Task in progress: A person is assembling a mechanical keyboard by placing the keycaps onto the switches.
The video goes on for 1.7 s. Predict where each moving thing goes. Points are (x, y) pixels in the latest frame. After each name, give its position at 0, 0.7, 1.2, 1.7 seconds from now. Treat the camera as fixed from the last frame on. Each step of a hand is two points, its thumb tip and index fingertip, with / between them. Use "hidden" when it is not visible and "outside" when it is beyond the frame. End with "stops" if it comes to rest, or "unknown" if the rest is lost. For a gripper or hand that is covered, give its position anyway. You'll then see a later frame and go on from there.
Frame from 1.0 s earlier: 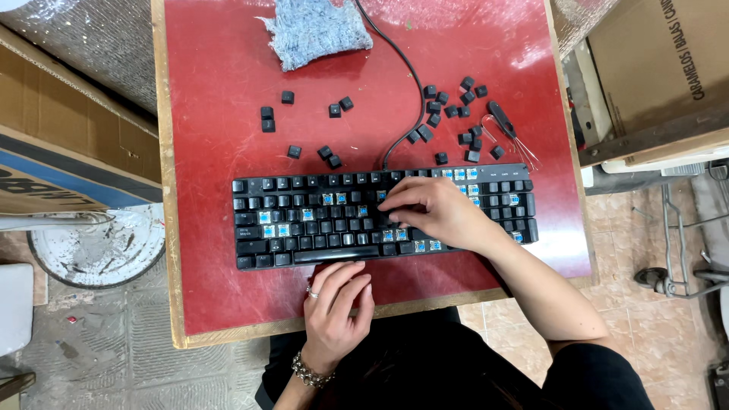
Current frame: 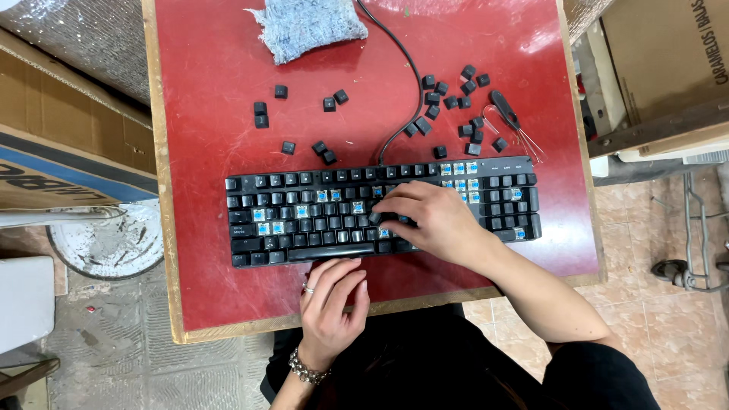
right hand: (381, 223)/(375, 209) (376, 227)/(365, 220) (379, 229)/(369, 221) (385, 226)/(381, 221)

